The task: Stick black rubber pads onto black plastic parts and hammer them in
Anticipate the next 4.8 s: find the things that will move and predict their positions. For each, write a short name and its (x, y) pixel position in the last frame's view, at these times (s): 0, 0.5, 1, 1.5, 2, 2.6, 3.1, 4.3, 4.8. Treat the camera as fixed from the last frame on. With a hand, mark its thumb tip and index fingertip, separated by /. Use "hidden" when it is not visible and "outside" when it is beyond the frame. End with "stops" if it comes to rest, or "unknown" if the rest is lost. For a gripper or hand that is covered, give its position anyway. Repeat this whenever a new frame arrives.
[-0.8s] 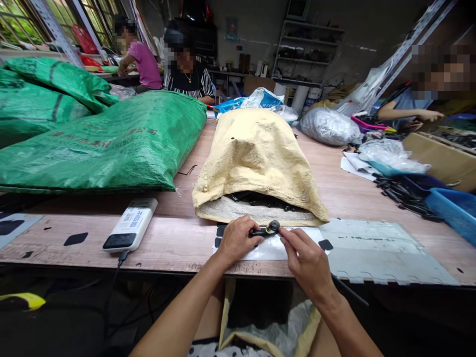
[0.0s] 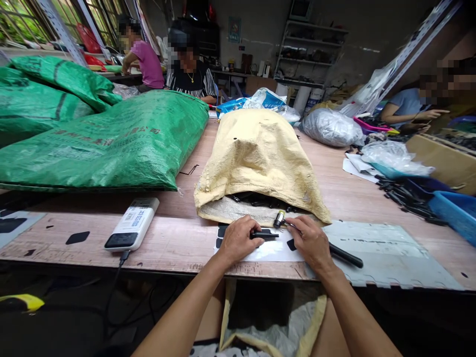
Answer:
left hand: (261, 240)/(260, 234) (260, 240)/(259, 234) (261, 240)/(261, 235) (268, 319)/(272, 311) (270, 219)/(270, 215) (260, 227)/(258, 224) (262, 237)/(263, 231) (262, 236)/(262, 231) (271, 317)/(272, 308)

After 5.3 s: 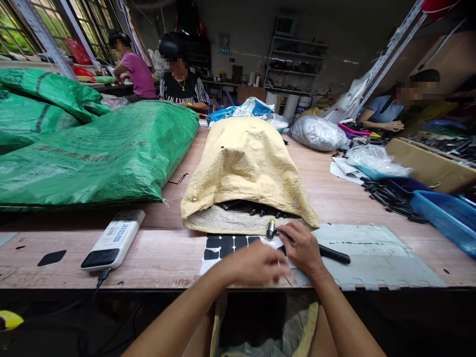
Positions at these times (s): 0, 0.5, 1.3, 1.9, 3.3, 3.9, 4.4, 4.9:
black plastic part: hidden hidden hidden (255, 243) (251, 243) (281, 291) hidden hidden
left hand: (287, 271)/(287, 281) (294, 209)/(294, 201) (279, 214)/(277, 210) (257, 249)/(257, 242) (254, 248)/(256, 241) (277, 295)/(283, 292) unknown

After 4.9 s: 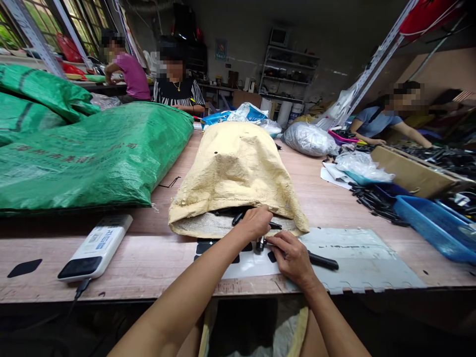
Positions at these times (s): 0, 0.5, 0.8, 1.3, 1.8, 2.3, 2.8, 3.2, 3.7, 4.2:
small hammer with black handle: (298, 254) (299, 252) (303, 259) (297, 270) (297, 260) (298, 246) stops
black plastic part: (271, 224) (243, 243) (246, 248) (243, 247) (245, 246) (244, 247) (261, 288) hidden hidden hidden
black plastic part: (238, 218) (238, 218) (238, 218) (238, 218) (238, 218) (238, 218) (238, 218) (238, 218) (238, 218) (224, 229)
left hand: (270, 224)/(271, 223) (244, 248)/(245, 242) (249, 252)/(250, 245) (248, 252)/(248, 245) (248, 252)/(247, 246) (247, 253)/(248, 246) (261, 297)/(263, 290) (245, 339)/(253, 328) (248, 238)/(249, 240) (225, 233)/(225, 230)
right hand: (276, 246)/(266, 240) (277, 243)/(268, 237) (279, 244)/(270, 233) (272, 251)/(261, 241) (269, 242)/(261, 234) (277, 236)/(270, 230) stops

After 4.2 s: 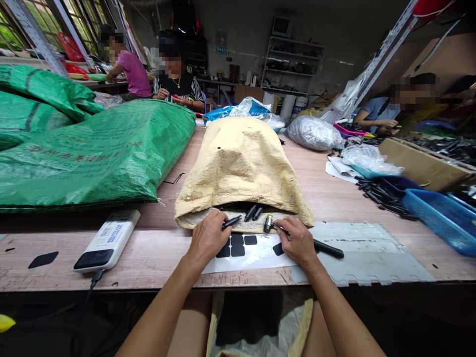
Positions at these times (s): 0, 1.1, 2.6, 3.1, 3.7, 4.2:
small hammer with black handle: (303, 240) (305, 261) (305, 242) stops
black plastic part: (229, 223) (249, 238) (281, 331) hidden hidden hidden
black plastic part: (251, 212) (251, 212) (251, 212) (251, 212) (251, 212) (251, 237)
left hand: (230, 227)/(231, 225) (252, 243)/(253, 238) (274, 330)/(276, 321) (250, 333)/(258, 324) (254, 218)/(249, 213) (251, 240)/(250, 236)
right hand: (281, 229)/(275, 224) (279, 243)/(269, 233) (283, 230)/(275, 224) stops

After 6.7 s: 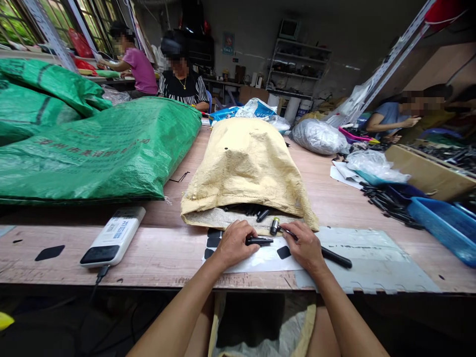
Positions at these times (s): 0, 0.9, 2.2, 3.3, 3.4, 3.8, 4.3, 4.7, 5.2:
small hammer with black handle: (311, 246) (312, 245) (308, 242) (310, 257) (312, 260) (306, 264) (312, 248) (306, 245) (306, 245)
black plastic part: (263, 215) (263, 215) (259, 244) (257, 239) (258, 239) (258, 238) (257, 238) (257, 231) (254, 224)
left hand: (256, 245)/(255, 240) (243, 332)/(254, 316) (262, 250)/(259, 243) (258, 245)/(259, 240) (258, 245)/(259, 240) (258, 245)/(259, 240) (259, 244)/(260, 238) (261, 236)/(260, 228) (260, 230)/(258, 229)
right hand: (286, 232)/(281, 227) (286, 232)/(281, 226) (286, 232)/(280, 226) (286, 240)/(278, 231) (286, 240)/(278, 231) (280, 242)/(272, 234) (289, 230)/(284, 224) (263, 239)/(260, 229) (263, 228)/(261, 216)

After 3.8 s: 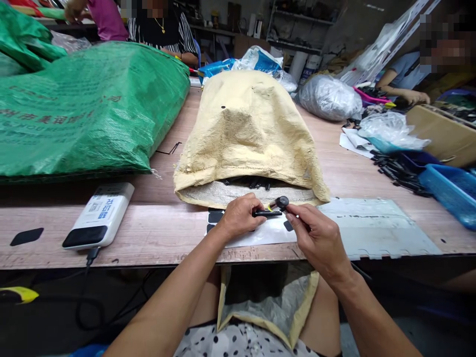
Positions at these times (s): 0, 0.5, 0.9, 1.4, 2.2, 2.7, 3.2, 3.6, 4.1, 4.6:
small hammer with black handle: (324, 239) (324, 221) (320, 218) stops
black plastic part: (263, 212) (262, 212) (263, 205) (260, 198) (258, 198) (257, 198) (259, 198) (261, 199) (263, 200) (264, 205)
left hand: (263, 218)/(264, 213) (264, 218)/(265, 212) (268, 210)/(265, 202) (267, 204)/(264, 203) (264, 205)/(259, 181) (263, 204)/(257, 177) (264, 210)/(260, 183) (265, 210)/(258, 206) (265, 211)/(260, 209) (264, 214)/(262, 212)
right hand: (290, 216)/(281, 207) (296, 202)/(291, 197) (270, 212)/(266, 202) (270, 201)/(268, 189) (265, 201)/(262, 189) (261, 201)/(257, 190) (261, 200)/(257, 192) (261, 199)/(259, 194) (265, 204)/(262, 195) (266, 207)/(265, 201)

